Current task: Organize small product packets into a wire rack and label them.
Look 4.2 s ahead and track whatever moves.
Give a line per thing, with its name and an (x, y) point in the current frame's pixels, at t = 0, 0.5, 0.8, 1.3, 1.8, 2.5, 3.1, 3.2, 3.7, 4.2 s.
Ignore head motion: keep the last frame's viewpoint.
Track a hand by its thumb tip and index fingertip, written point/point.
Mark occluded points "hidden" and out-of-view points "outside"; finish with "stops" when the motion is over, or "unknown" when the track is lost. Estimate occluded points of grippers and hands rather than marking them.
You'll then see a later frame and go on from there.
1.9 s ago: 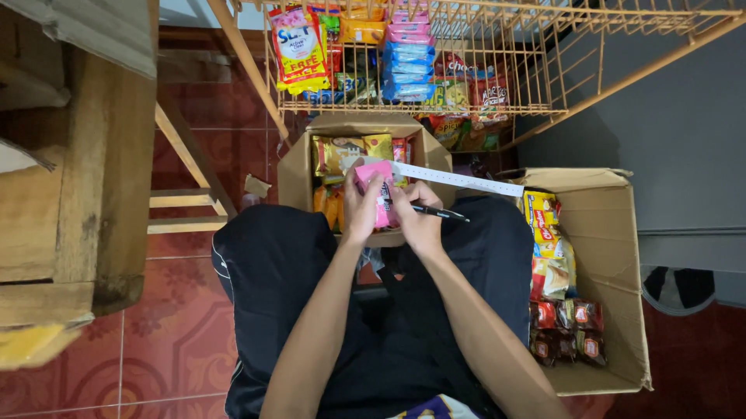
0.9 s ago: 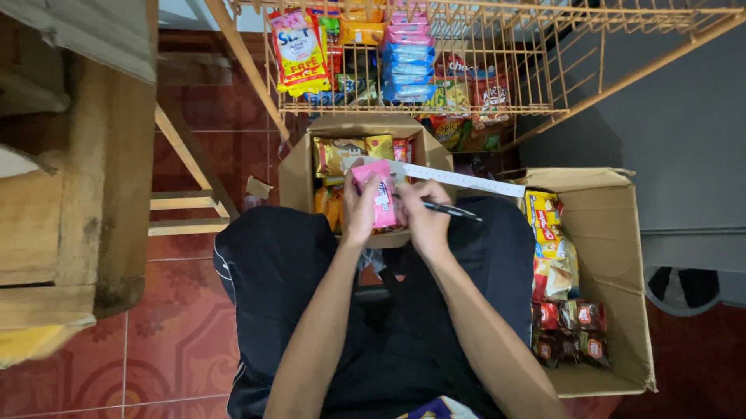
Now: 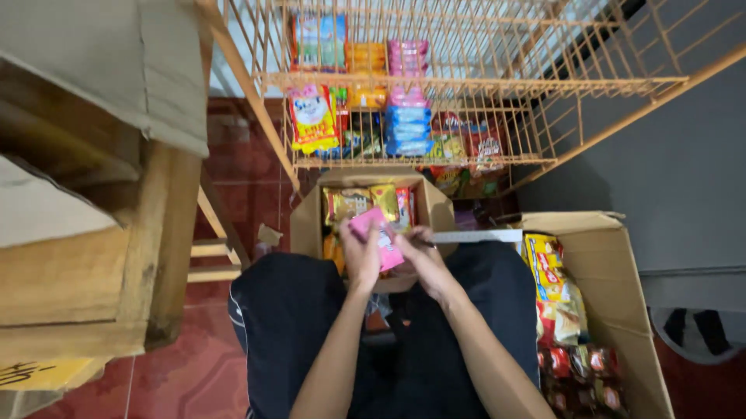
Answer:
stack of pink packets: (378, 239) (405, 222) (411, 203) (424, 159) (412, 93) (416, 72) (413, 63) (413, 54) stops
black pen: (424, 242) (452, 235) (459, 217) (461, 182) (440, 125) (438, 95) (423, 94) (425, 88) (422, 77) (419, 80)
left hand: (377, 225)/(351, 213) (398, 235)/(375, 204) (410, 225)/(383, 191) (423, 183)/(398, 142) (409, 118)/(392, 81) (412, 92)/(399, 61) (391, 78)/(392, 58) (397, 78)/(391, 45) (399, 58)/(397, 42) (387, 62)/(383, 57)
right hand: (400, 238)/(409, 234) (417, 245)/(427, 224) (428, 222)/(448, 202) (438, 185)/(455, 164) (421, 120)/(441, 96) (422, 99)/(437, 79) (419, 83)/(428, 71) (420, 76)/(430, 63) (424, 73)/(430, 53) (434, 59)/(432, 48)

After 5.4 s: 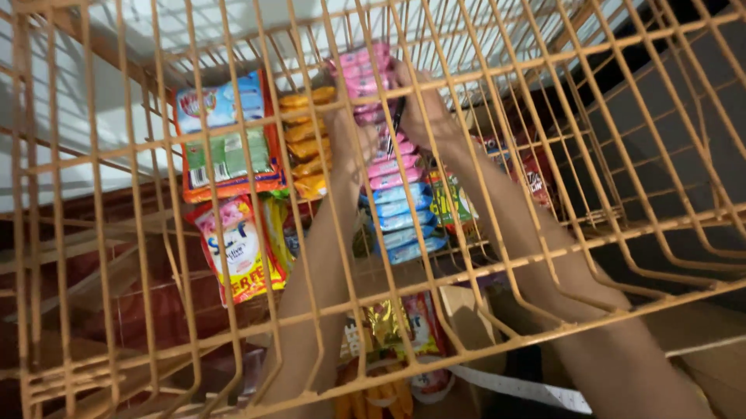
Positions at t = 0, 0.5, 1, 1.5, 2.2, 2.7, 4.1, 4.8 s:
black pen: (396, 119) (415, 127) (414, 153) (370, 295) (359, 326) (433, 374) hidden hidden
gold Keratin sachet strip: (373, 326) (373, 326) (373, 326) (373, 326) (313, 369) outside outside outside
small orange box with barcode: hidden hidden hidden hidden hidden (372, 399) (461, 418) (526, 389)
left hand: (350, 97)/(346, 79) (354, 124)/(334, 92) (335, 190)/(325, 162) (327, 301)/(321, 287) (320, 319)/(308, 298) (360, 403)/(360, 361) outside/(452, 409) outside/(386, 375)
right hand: (405, 85)/(400, 83) (436, 109)/(424, 66) (434, 137)/(429, 119) (384, 284)/(375, 270) (364, 331)/(360, 296) (395, 384)/(398, 353) (489, 356)/(426, 351) (569, 338)/(508, 313)

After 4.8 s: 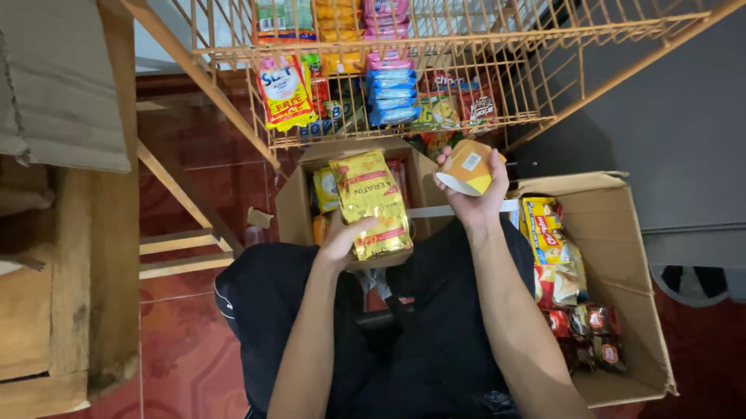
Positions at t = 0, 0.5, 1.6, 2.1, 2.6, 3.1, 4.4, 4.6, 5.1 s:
black pen: hidden (512, 175) (596, 234) (462, 201) (424, 193) (404, 240) (305, 273) (377, 280) (417, 213)
gold Keratin sachet strip: (371, 204) (374, 211) (349, 195) (344, 188) (321, 153) (367, 170) (277, 169) (301, 158) (396, 124)
small orange box with barcode: (469, 166) (459, 180) (568, 231) (525, 237) stops
left hand: (375, 222)/(373, 201) (358, 224)/(360, 193) (371, 202)/(327, 172) (351, 191)/(311, 168) (339, 147)/(278, 100) (389, 136)/(319, 94) (340, 190)/(346, 164) (293, 174)/(319, 160) (343, 52)/(351, 34)
right hand: (498, 150)/(462, 142) (487, 162)/(453, 154) (571, 227)/(588, 230) (454, 186)/(473, 185) (415, 185)/(431, 186) (368, 238)/(367, 217) (272, 230)/(297, 220) (366, 263)/(367, 253) (386, 219)/(381, 201)

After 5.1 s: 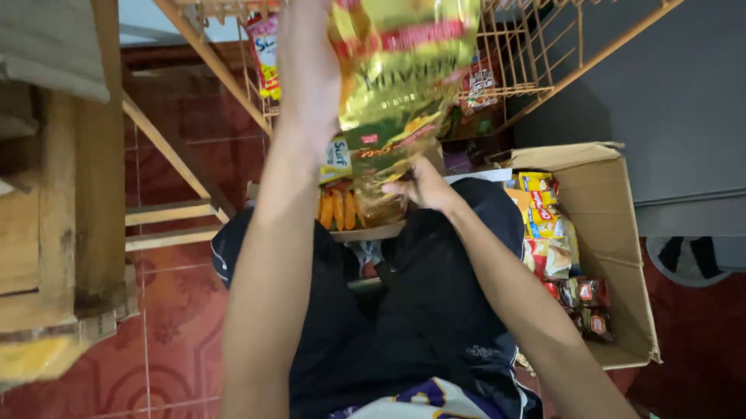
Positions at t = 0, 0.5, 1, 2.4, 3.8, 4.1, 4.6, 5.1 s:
black pen: (415, 186) (503, 179) (413, 101) (418, 147) (371, 151) (380, 159) (405, 162) (412, 199)
gold Keratin sachet strip: (394, 93) (385, 169) (374, 149) (373, 168) (312, 191) (345, 186) (356, 177) (360, 186)
left hand: (337, 6)/outside (364, 164)/(364, 152) (294, 161)/(373, 167) (375, 174)/(366, 145) (289, 170)/(283, 162) (321, 164)/(312, 157) (362, 180)/(364, 174) (352, 182)/(358, 179)
right hand: (384, 191)/(380, 174) (440, 180)/(437, 160) (384, 105)/(388, 99) (392, 147)/(407, 137) (378, 129)/(357, 113) (369, 155)/(374, 143) (375, 171)/(392, 148) (421, 189)/(414, 178)

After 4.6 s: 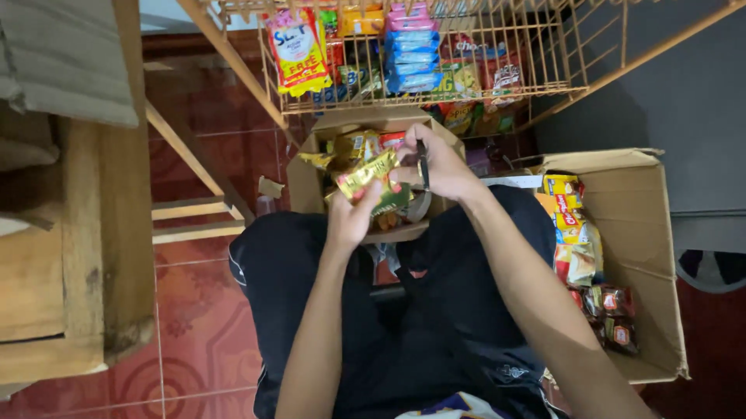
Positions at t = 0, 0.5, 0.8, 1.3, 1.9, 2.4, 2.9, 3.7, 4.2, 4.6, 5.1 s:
black pen: (423, 165) (425, 200) (459, 192) (517, 196) (467, 197) (480, 193) (446, 206) (448, 205) (414, 220) (409, 223) (405, 229)
white label sticker strip: (501, 182) (501, 182) (447, 198) (464, 174) (422, 192) (422, 184) (429, 193) (430, 186) (442, 190) stops
gold Keratin sachet strip: (371, 180) (373, 187) (379, 195) (406, 215) (385, 201) (376, 191) (393, 208) (395, 203) (387, 209) (385, 210) (380, 209)
left hand: (377, 184)/(379, 176) (365, 184)/(372, 180) (378, 189)/(365, 172) (413, 207)/(419, 210) (360, 175)/(380, 170) (380, 184)/(351, 150) (393, 190)/(395, 193) (372, 182)/(388, 186) (368, 181)/(385, 182) (367, 183)/(385, 179) (361, 180)/(379, 175)
right hand: (392, 175)/(410, 151) (435, 190)/(429, 178) (471, 179)/(473, 169) (474, 173)/(496, 174) (445, 186)/(464, 184) (462, 174)/(479, 179) (444, 189)/(460, 190) (436, 183)/(458, 188) (405, 210)/(417, 209) (406, 213)/(408, 213) (405, 221)/(397, 220)

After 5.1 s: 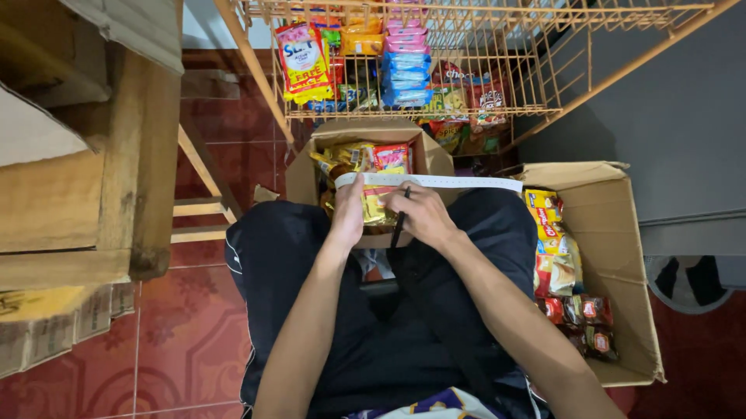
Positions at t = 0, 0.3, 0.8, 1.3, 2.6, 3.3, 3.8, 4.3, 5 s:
black pen: (400, 218) (400, 249) (416, 215) (426, 220) (428, 196) (453, 207) (442, 211) (445, 209) (446, 186)
white label sticker strip: (431, 180) (428, 178) (436, 174) (468, 72) (330, 173) stops
gold Keratin sachet strip: (377, 201) (378, 193) (388, 209) (390, 208) (389, 188) (398, 189) (394, 192) (394, 190) (401, 165)
left hand: (359, 175)/(376, 172) (348, 170)/(367, 164) (369, 161)/(371, 176) (460, 72)/(455, 60) (401, 205)/(402, 192) (406, 212)/(406, 192) (402, 210)/(403, 190) (403, 211)/(405, 191) (404, 184)/(402, 160)
right hand: (400, 211)/(393, 208) (399, 235)/(405, 230) (412, 223)/(415, 208) (405, 223)/(425, 210) (444, 180)/(415, 190) (412, 189)/(419, 205) (408, 191)/(415, 207) (409, 188)/(416, 205) (459, 186)/(432, 179)

